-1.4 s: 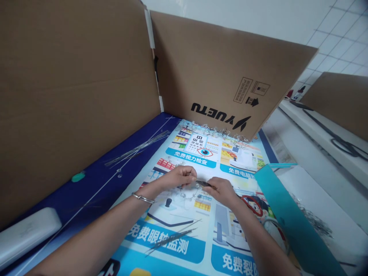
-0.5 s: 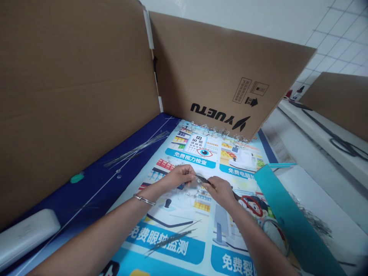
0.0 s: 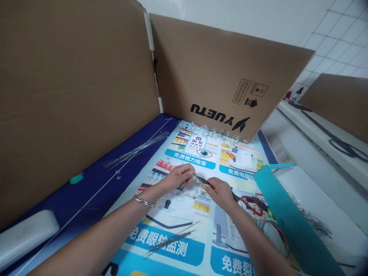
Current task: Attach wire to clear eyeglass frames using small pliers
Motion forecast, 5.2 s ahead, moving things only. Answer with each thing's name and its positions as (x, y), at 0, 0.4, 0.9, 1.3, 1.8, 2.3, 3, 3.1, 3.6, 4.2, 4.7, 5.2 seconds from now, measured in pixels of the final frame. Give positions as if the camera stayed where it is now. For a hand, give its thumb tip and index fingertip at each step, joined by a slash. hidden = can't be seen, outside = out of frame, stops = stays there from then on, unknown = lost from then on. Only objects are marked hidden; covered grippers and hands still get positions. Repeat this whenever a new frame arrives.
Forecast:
clear plastic piece with wire: (194, 185) (192, 185) (191, 192) (190, 193) (190, 191) (190, 190) stops
right hand: (204, 185)/(210, 189) (205, 186)/(210, 191) (206, 191)/(210, 194) (204, 193)/(207, 192) (204, 193)/(206, 190) (203, 192)/(205, 189) (204, 190)/(203, 188) stops

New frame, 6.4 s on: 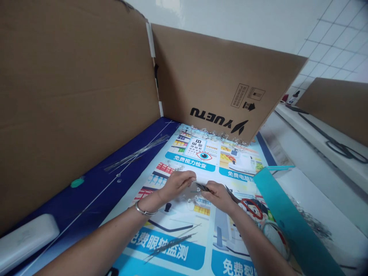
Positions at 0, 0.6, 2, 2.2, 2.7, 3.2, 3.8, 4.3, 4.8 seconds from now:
right hand: (203, 192)/(207, 197) (204, 193)/(208, 197) (203, 193)/(207, 198) (203, 193)/(208, 199) (203, 193)/(210, 198) (203, 193)/(209, 198) (203, 193)/(210, 199) (205, 190)/(211, 196) (207, 187)/(210, 190)

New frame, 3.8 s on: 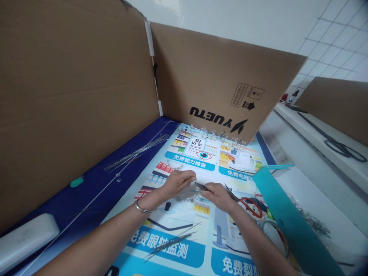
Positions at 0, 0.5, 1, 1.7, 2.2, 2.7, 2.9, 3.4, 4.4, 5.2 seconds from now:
small pliers with yellow handles: (205, 189) (207, 186) (211, 183) (213, 186) (211, 188) (213, 186) (213, 187) (212, 187) (213, 181) (207, 189)
clear plastic piece with wire: (193, 192) (193, 191) (198, 186) (202, 188) (202, 189) (202, 188) (201, 188) (197, 189) (196, 187) (191, 194)
left hand: (194, 178)/(194, 180) (195, 181)/(196, 180) (193, 182)/(197, 182) (197, 188)/(201, 186) (198, 187)/(203, 186) (199, 184)/(200, 187) (199, 181)/(199, 184) (196, 178)/(197, 182) (194, 174)/(194, 179) (194, 178)/(195, 179)
right hand: (203, 192)/(209, 197) (205, 189)/(211, 195) (207, 186)/(210, 189) (206, 189)/(207, 191) (206, 190)/(202, 186) (206, 188)/(206, 186) (206, 191)/(207, 189) (204, 191)/(205, 189) (209, 185)/(204, 178) (204, 192)/(207, 197)

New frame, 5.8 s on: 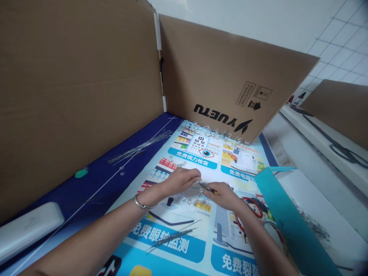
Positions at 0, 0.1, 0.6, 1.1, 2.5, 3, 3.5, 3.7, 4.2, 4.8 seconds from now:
small pliers with yellow handles: (209, 189) (209, 190) (207, 189) (207, 189) (207, 190) (210, 184) (219, 189) (217, 193) (221, 187) (222, 187)
clear plastic piece with wire: (195, 192) (196, 193) (194, 193) (193, 192) (193, 192) (196, 188) (200, 187) (200, 188) (204, 183) (205, 182)
right hand: (206, 192)/(208, 196) (206, 192)/(208, 196) (205, 193)/(206, 197) (205, 193)/(208, 198) (205, 192)/(209, 197) (206, 186)/(209, 190) (210, 190)/(207, 183) (205, 192)/(203, 188) (210, 188)/(211, 187) (210, 187)/(212, 188)

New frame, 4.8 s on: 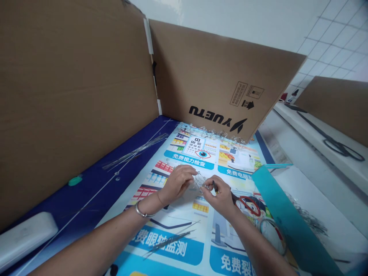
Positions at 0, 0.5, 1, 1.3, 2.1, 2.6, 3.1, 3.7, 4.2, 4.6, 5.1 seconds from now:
small pliers with yellow handles: (216, 187) (209, 180) (206, 176) (209, 175) stops
clear plastic piece with wire: (199, 182) (195, 188) (193, 188) (194, 185) (193, 185) (192, 184) (191, 186) (185, 186) stops
left hand: (191, 180)/(194, 180) (194, 174)/(192, 179) (192, 174)/(193, 174) (190, 174)/(194, 169) (186, 181)/(189, 175) (183, 177)/(185, 173) (180, 172)/(183, 170) (174, 189)/(180, 173) (178, 191)/(181, 179) (178, 191)/(180, 180) (181, 176)/(180, 174)
right hand: (204, 188)/(206, 189) (203, 183)/(202, 184) (205, 179)/(207, 172) (209, 175)/(211, 167) (212, 185)/(208, 181) (205, 191)/(206, 190) (213, 191)/(213, 191) (189, 206)/(187, 171) (188, 204)/(189, 173) (186, 200)/(190, 177) (186, 202)/(188, 179)

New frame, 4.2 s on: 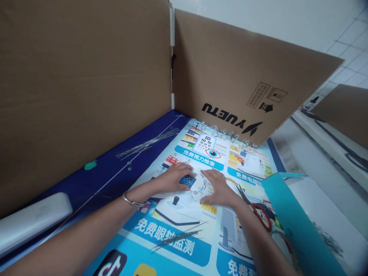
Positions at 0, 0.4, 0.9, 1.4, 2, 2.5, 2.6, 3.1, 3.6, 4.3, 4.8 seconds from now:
clear plastic piece with wire: (200, 185) (200, 185) (198, 184) (198, 184) (198, 185) (195, 179) stops
left hand: (190, 189)/(194, 177) (190, 189)/(192, 178) (194, 174)/(192, 173) (193, 171)/(192, 171) (192, 170)/(192, 170) (183, 163)/(182, 164) (180, 163)/(180, 163) (184, 188)/(188, 175) (183, 185)/(185, 177) (188, 180)/(191, 177) (186, 178)/(189, 175)
right hand: (200, 204)/(202, 172) (198, 199)/(203, 177) (198, 202)/(200, 178) (196, 199)/(200, 178) (197, 199)/(200, 179) (201, 197)/(202, 174) (202, 196)/(202, 174) (201, 195)/(203, 175) (202, 194)/(203, 176) (204, 194)/(199, 185) (203, 194)/(199, 187)

